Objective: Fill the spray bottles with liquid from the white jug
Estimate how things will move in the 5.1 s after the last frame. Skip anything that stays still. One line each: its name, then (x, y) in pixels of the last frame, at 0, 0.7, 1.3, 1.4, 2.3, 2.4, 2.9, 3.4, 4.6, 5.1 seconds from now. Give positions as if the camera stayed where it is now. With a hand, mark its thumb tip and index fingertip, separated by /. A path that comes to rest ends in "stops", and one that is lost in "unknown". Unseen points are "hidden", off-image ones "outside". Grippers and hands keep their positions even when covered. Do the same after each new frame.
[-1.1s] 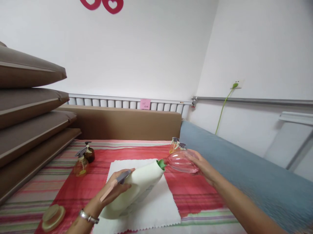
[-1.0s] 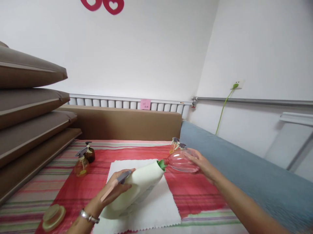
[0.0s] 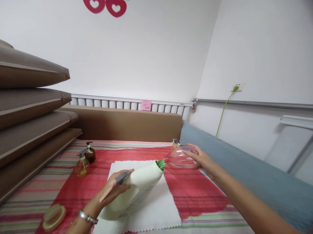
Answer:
white jug with green spout: (134, 190) (133, 191) (132, 191) (131, 192) (152, 172) (155, 162) (154, 156) (157, 155) stops
clear pink bottle: (183, 157) (179, 155) (165, 154) (163, 155) (185, 167) (184, 168) (166, 172) (156, 182) (148, 197) (149, 192)
gray spray head with pink trigger: (117, 181) (116, 181) (116, 183) (116, 184) (111, 170) (114, 162) (122, 168) hidden (132, 181) (127, 172)
left hand: (129, 185)/(134, 171) (129, 186)/(133, 172) (128, 188)/(132, 173) (128, 188)/(132, 173) (130, 169)/(125, 157) (132, 160)/(125, 149) (134, 165)/(129, 158) unknown
right hand: (185, 149)/(185, 144) (178, 150)/(181, 139) (164, 163)/(157, 142) (163, 163)/(156, 144) (192, 162)/(186, 160) (191, 165)/(186, 165) (175, 169)/(169, 169) (165, 176)/(158, 175) (157, 184)/(149, 186) (154, 199)/(145, 187)

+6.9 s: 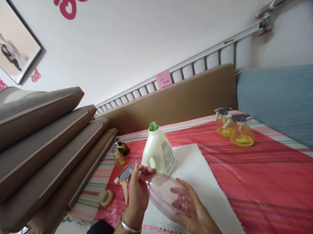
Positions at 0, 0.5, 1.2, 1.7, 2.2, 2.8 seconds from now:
clear pink bottle: (167, 194) (167, 201) (168, 205) (168, 201) (165, 200) (166, 196)
left hand: (138, 163)/(143, 168) (143, 167)/(148, 173) (145, 169)/(149, 178) (144, 166)/(147, 175) stops
right hand: (176, 212)/(177, 182) (183, 188)/(168, 199) (184, 188)/(166, 198) (182, 209)/(177, 181) (186, 192)/(171, 191) (184, 189)/(178, 183)

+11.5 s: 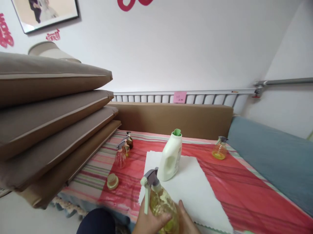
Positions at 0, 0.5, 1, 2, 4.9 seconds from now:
white jug with green spout: (171, 157) (171, 157) (171, 157) (171, 157) (172, 174)
ribbed yellow bottle: (164, 209) (169, 222) (174, 223) (173, 227) hidden
gray spray head with pale green trigger: (150, 179) (149, 194) (141, 194) (144, 196) (155, 164)
left hand: (169, 215)/(163, 193) (171, 201)/(171, 203) (167, 196)/(169, 203) (168, 194)/(171, 203) (165, 168)/(166, 156)

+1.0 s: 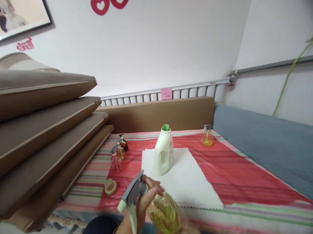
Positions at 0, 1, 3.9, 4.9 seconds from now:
white jug with green spout: (164, 151) (164, 151) (164, 168) (161, 170)
ribbed yellow bottle: (164, 211) (165, 216) hidden (209, 146)
gray spray head with pale green trigger: (133, 192) (135, 193) (147, 162) (148, 167)
left hand: (156, 189)/(159, 195) (157, 187)/(161, 194) (157, 163)/(157, 152) (154, 167)/(157, 155)

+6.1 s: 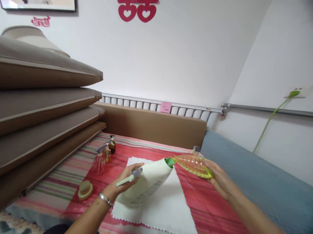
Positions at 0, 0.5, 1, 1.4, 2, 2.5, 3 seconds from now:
ribbed yellow bottle: (194, 165) (194, 163) (194, 162) (194, 160) (188, 154) (182, 152) (185, 152)

